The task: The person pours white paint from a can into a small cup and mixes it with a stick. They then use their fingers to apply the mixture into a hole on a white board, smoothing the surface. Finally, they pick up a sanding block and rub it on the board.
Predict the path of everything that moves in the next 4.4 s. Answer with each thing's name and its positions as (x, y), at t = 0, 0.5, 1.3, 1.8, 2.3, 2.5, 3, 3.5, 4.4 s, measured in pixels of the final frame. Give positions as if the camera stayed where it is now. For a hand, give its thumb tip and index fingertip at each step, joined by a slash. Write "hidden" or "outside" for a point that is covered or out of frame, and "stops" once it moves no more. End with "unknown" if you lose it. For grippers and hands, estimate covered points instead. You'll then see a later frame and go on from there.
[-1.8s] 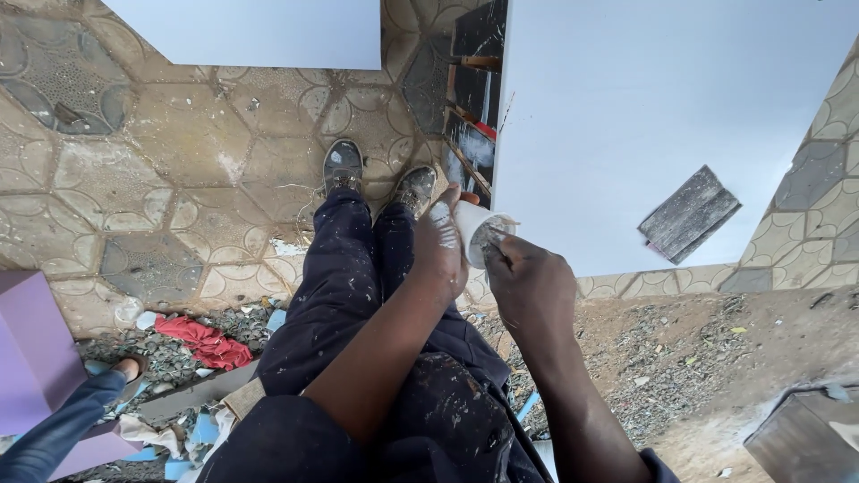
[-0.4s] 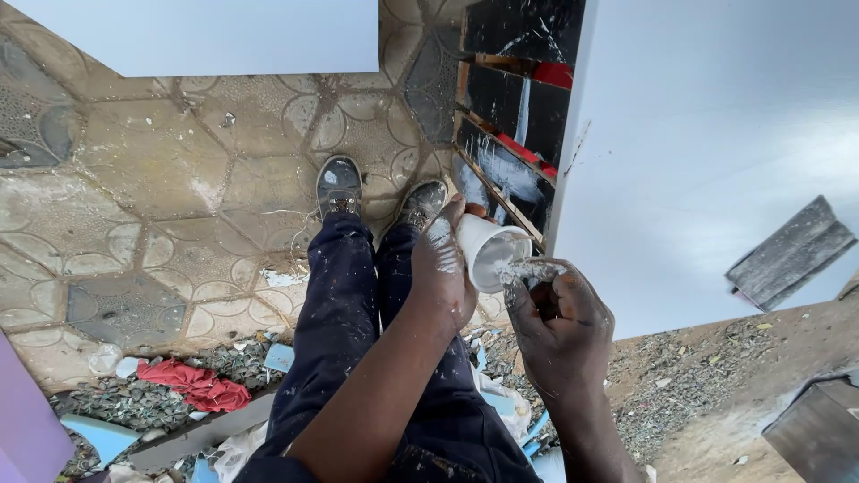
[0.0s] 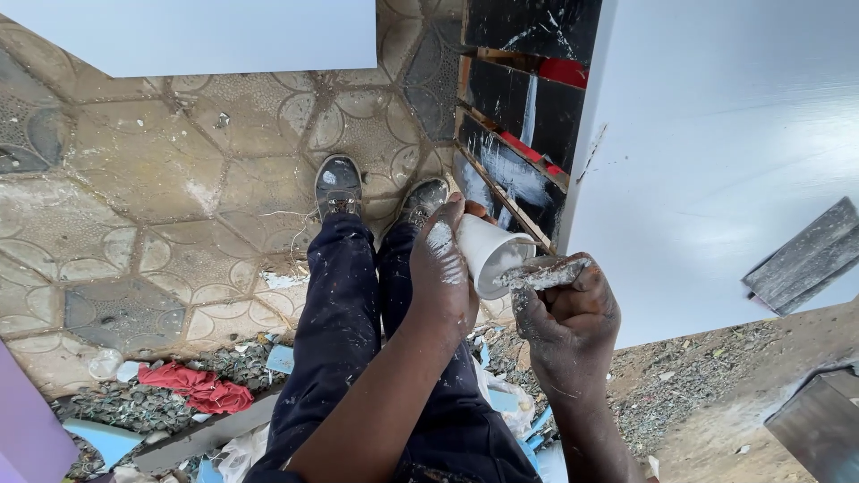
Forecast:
small white plastic cup: (494, 255) (490, 239) (490, 246) (501, 246) (503, 252) (495, 256) (426, 250) (427, 262) (435, 256)
left hand: (460, 193)/(480, 209) (453, 189)/(476, 201) (453, 196)/(471, 207) (462, 193)/(485, 202) (472, 195)/(491, 208) (468, 199)/(491, 214) (393, 203)/(413, 212) (402, 206)/(421, 222) (418, 196)/(431, 216)
right hand: (520, 289)/(538, 280) (498, 266)/(525, 297) (510, 271)/(511, 259) (521, 272)/(531, 270) (552, 277)/(544, 299) (531, 284)/(546, 265) (508, 272)/(517, 251) (432, 300)/(429, 299) (428, 260)/(418, 261)

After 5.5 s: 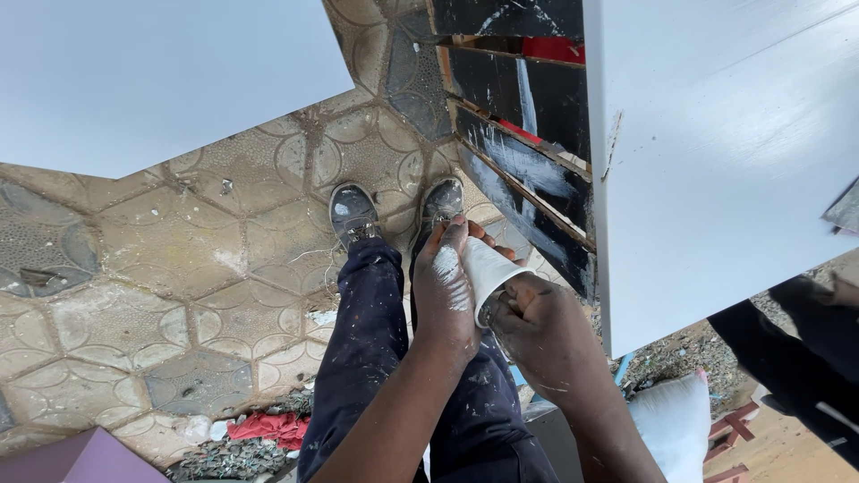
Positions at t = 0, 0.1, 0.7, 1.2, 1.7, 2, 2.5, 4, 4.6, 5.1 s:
small white plastic cup: (493, 276) (494, 278) (498, 258) (511, 248) (541, 242) (556, 257) (541, 258) (559, 270) (567, 256) (576, 254)
left hand: (462, 222)/(475, 232) (461, 222)/(474, 233) (457, 196)/(477, 209) (472, 182)/(490, 194) (537, 171)/(555, 163) (568, 183)/(586, 158) (567, 179)/(581, 163) (578, 203)/(605, 171) (576, 194)/(595, 154) (582, 191)/(588, 151)
right hand: (504, 313)/(514, 325) (479, 305)/(472, 305) (541, 303)/(537, 286) (554, 284)/(572, 278) (639, 190)/(658, 194) (642, 146)/(644, 147) (586, 199)/(607, 186) (646, 130)/(638, 132) (655, 163)/(664, 153) (643, 178)/(621, 152)

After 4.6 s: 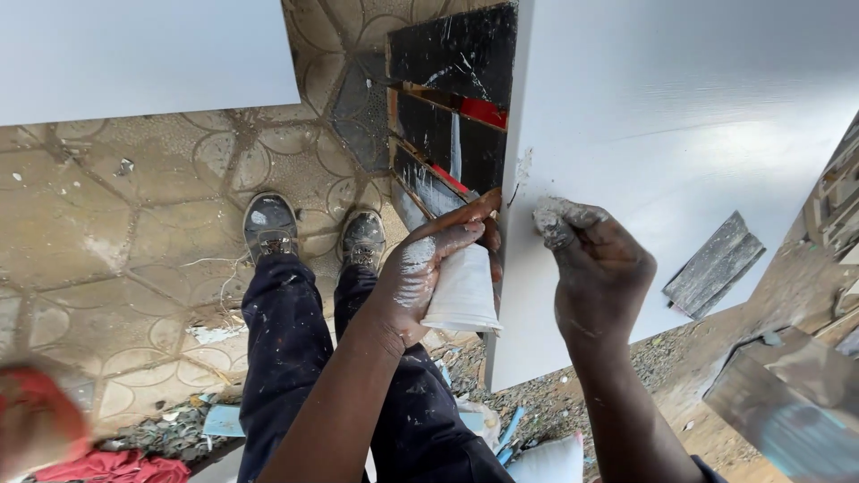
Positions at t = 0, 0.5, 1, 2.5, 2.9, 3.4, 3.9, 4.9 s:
small white plastic cup: (463, 290) (472, 291) (466, 286) (467, 269) (466, 271) (471, 267) (476, 272) (477, 293)
left hand: (478, 234)/(498, 205) (483, 234)/(494, 202) (486, 238)/(500, 191) (484, 214)/(504, 176) (486, 220)/(503, 174) (487, 214)/(506, 167) (494, 214)/(507, 159) (489, 239)/(504, 170)
right hand: (544, 222)/(551, 215) (532, 231)/(517, 206) (603, 203)/(522, 168) (537, 181)/(549, 203) (542, 168)/(572, 171) (535, 154)/(568, 175) (541, 180)/(557, 174) (544, 178)/(558, 166)

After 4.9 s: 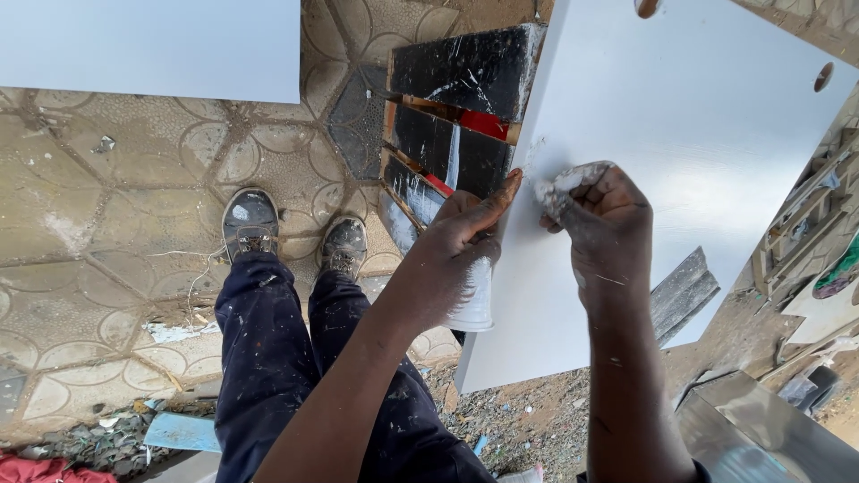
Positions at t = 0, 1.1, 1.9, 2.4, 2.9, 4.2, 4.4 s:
small white plastic cup: (474, 295) (464, 313) (454, 318) (446, 298) (450, 293) stops
left hand: (490, 244)/(510, 179) (484, 259)/(506, 191) (490, 254)/(514, 205) (480, 244)/(495, 178) (482, 240)/(497, 178) (488, 254)/(510, 189) (487, 247)/(505, 176)
right hand: (544, 192)/(557, 183) (542, 199)/(559, 189) (540, 178)/(557, 177) (523, 193)/(547, 188) (523, 198)/(545, 187) (569, 129)/(560, 163) (570, 139)/(568, 170)

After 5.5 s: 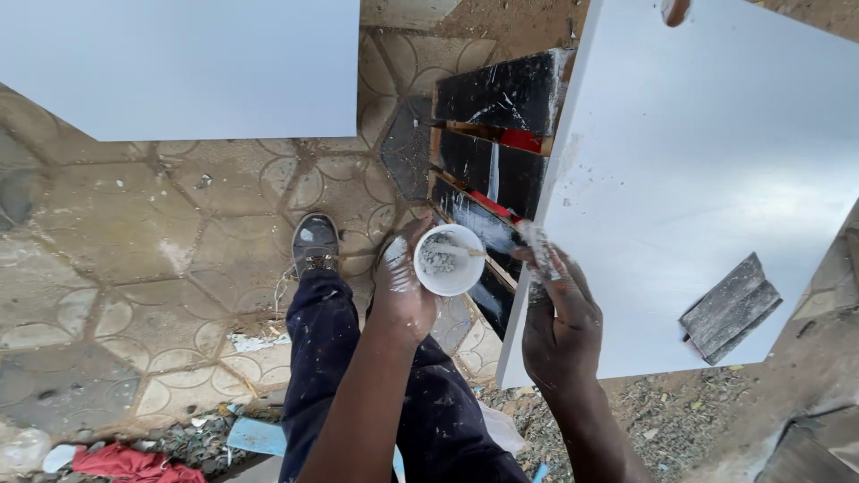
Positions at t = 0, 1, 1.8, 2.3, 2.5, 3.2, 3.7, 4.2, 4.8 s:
small white plastic cup: (448, 259) (422, 186) (378, 113) stops
gray sanding block: (730, 309) (730, 309) (730, 309) (730, 309) (730, 309) (730, 309) (717, 297) (700, 384) (744, 303)
white board with two round holes: (691, 181) (691, 181) (691, 181) (691, 181) (691, 181) (691, 181) (715, 257) (684, 229) (641, 220)
left hand: (429, 224)/(438, 224) (337, 211)/(332, 183) (231, 245)/(283, 210) outside outside/(319, 449) (360, 385)/(356, 368) (605, 358)/(520, 306) (536, 383)/(479, 347) (489, 247)/(482, 228)
right hand: (533, 269)/(520, 251) (430, 212)/(420, 210) (415, 210)/(399, 212) outside outside/(399, 443) (415, 393)/(424, 409) (707, 296)/(760, 312) (710, 383)/(712, 382) (779, 291)/(763, 288)

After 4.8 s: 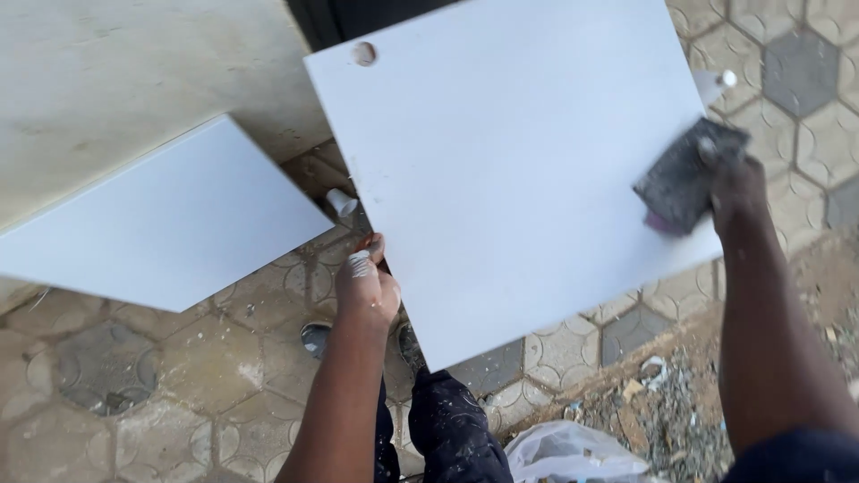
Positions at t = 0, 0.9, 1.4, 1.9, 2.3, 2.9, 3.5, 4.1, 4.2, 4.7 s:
gray sanding block: (689, 176) (319, 355) (147, 381) (39, 302) outside (140, 280) (202, 295) (257, 349) (270, 359) (386, 427)
white board with two round holes: (517, 161) (160, 480) (35, 476) outside outside outside stops
plain white board: (181, 215) (181, 215) (181, 215) (181, 215) (181, 215) (181, 215) (160, 220) (212, 238) (210, 244) (124, 315)
left hand: (382, 241)/(375, 232) outside outside outside outside outside (44, 260)/(12, 227) (148, 259)/(147, 254) (153, 261)/(154, 265) outside
right hand: (701, 147)/(697, 153) (330, 365)/(288, 345) (123, 389)/(119, 364) outside/(15, 298) outside (113, 283)/(108, 268) (177, 288)/(176, 288) (245, 337)/(248, 334) (264, 352)/(268, 347) (405, 423)/(399, 415)

